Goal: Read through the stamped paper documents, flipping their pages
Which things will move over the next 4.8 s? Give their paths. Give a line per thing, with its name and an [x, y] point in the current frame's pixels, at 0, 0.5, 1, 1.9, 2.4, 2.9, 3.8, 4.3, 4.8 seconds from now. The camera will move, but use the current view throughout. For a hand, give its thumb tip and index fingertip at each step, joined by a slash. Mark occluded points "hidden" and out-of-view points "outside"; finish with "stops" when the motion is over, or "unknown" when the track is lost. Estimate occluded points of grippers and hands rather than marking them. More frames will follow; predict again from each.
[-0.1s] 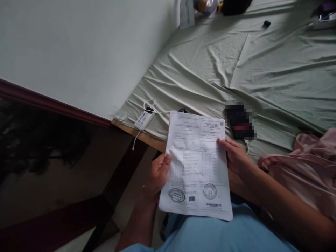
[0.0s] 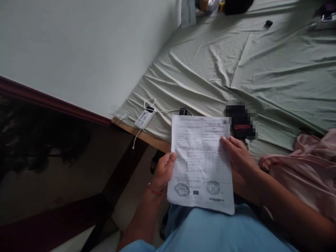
stamped white paper documents: [201, 162] [205, 163] [205, 165] [207, 166] [210, 166] [209, 162] [208, 161] [208, 162] [210, 160]
left hand: [176, 153]/[179, 160] [175, 140]/[181, 140] [174, 142]/[178, 138] [174, 134]/[177, 136] [180, 133]/[179, 136] [181, 131]/[180, 133] [173, 131]/[184, 123] [176, 130]/[181, 122] unknown

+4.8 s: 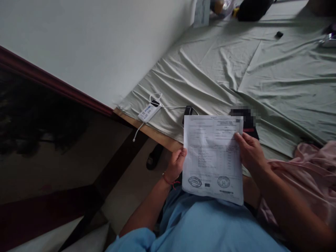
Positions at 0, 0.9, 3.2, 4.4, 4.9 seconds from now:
stamped white paper documents: [213, 158] [204, 135] [185, 131] [196, 128] [197, 129]
right hand: [234, 134]/[228, 134] [228, 139]/[229, 137] [219, 147]/[213, 145] [226, 143]/[227, 149] [225, 141]/[227, 147]

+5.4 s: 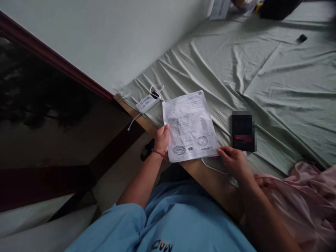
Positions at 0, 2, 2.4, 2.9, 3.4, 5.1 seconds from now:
stamped white paper documents: [190, 127] [190, 140] [199, 156] [203, 161] [203, 164] [201, 161]
left hand: [169, 123]/[170, 132] [172, 130]/[175, 132] [175, 140]/[179, 146] [178, 148]/[179, 158] [178, 136]/[179, 141] unknown
right hand: [216, 149]/[215, 156] [215, 152]/[215, 145] [222, 146]/[220, 146] [224, 144]/[219, 141] [222, 145]/[216, 144] [223, 145]/[219, 147]

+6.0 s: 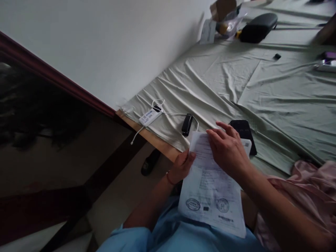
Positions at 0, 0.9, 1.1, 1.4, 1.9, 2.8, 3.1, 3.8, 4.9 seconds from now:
stamped white paper documents: [214, 182] [211, 183] [211, 182] [212, 183] [211, 182] [210, 178] [196, 176] [191, 165] [200, 145]
left hand: [194, 153]/[196, 159] [191, 144]/[192, 152] [191, 144]/[191, 152] [192, 145]/[192, 152] [190, 144]/[193, 146] [190, 155]/[192, 159] [175, 165]/[180, 172] [169, 158]/[175, 158] [178, 148]/[183, 154]
right hand: [211, 139]/[204, 134] [200, 135]/[195, 137] [199, 136]/[195, 139] [198, 134]/[197, 140] [197, 132]/[195, 137] [192, 130]/[192, 136] [199, 130]/[206, 139] [229, 132]/[220, 138] [224, 146]/[218, 149]

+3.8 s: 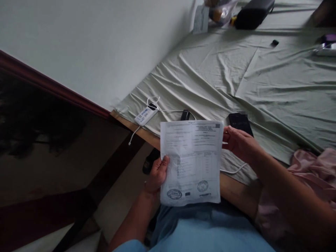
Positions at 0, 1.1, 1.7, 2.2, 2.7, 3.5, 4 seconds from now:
stamped white paper documents: [191, 162] [199, 141] [192, 131] [188, 129] [187, 136] [203, 147] [207, 146]
left hand: [168, 157]/[175, 156] [177, 146]/[183, 151] [175, 136]/[178, 142] [172, 138]/[175, 144] [171, 144]/[174, 149] [181, 152]/[182, 156] [180, 151]/[180, 158]
right hand: [228, 126]/[219, 133] [224, 141]/[218, 144] [216, 149]/[216, 153] [218, 147]/[220, 157] [217, 146]/[214, 148] [224, 141]/[219, 139] [228, 140]/[221, 140]

